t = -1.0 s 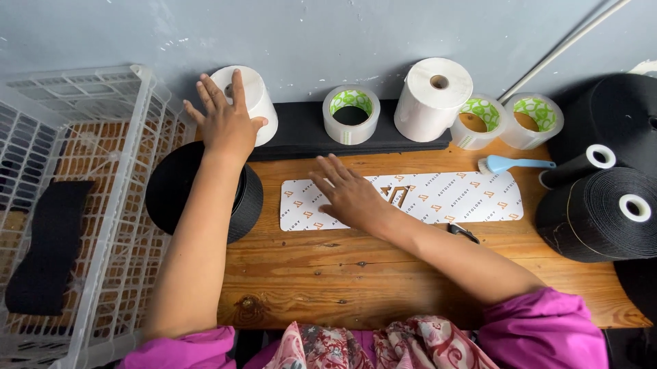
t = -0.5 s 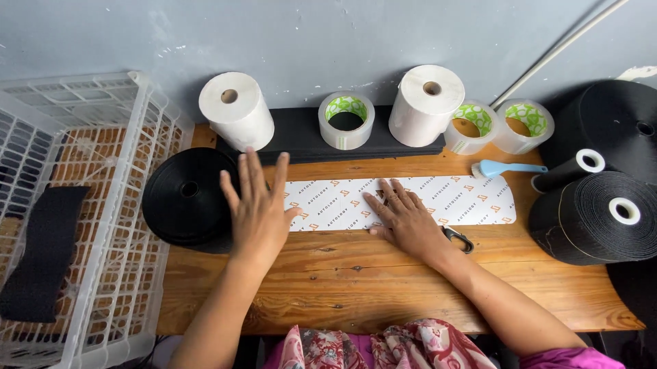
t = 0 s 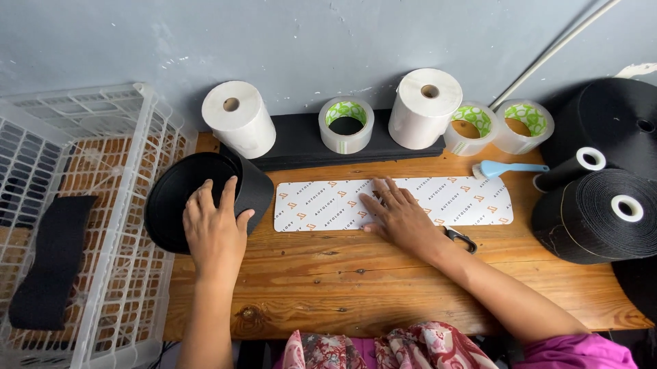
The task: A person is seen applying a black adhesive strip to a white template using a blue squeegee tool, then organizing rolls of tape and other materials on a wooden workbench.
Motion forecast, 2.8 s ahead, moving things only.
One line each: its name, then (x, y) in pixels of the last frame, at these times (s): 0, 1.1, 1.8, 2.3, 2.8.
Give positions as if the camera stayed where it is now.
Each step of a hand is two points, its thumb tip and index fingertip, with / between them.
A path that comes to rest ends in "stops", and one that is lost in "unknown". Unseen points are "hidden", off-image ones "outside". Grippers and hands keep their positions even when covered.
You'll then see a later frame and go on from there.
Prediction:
left hand: (250, 214)/(231, 181) (253, 214)/(232, 182) (250, 210)/(249, 188) (271, 207)/(259, 175) (260, 177)/(255, 160)
right hand: (362, 229)/(361, 198) (260, 205)/(262, 177) (345, 256)/(348, 243) (417, 239)/(418, 224) (449, 222)/(448, 208)

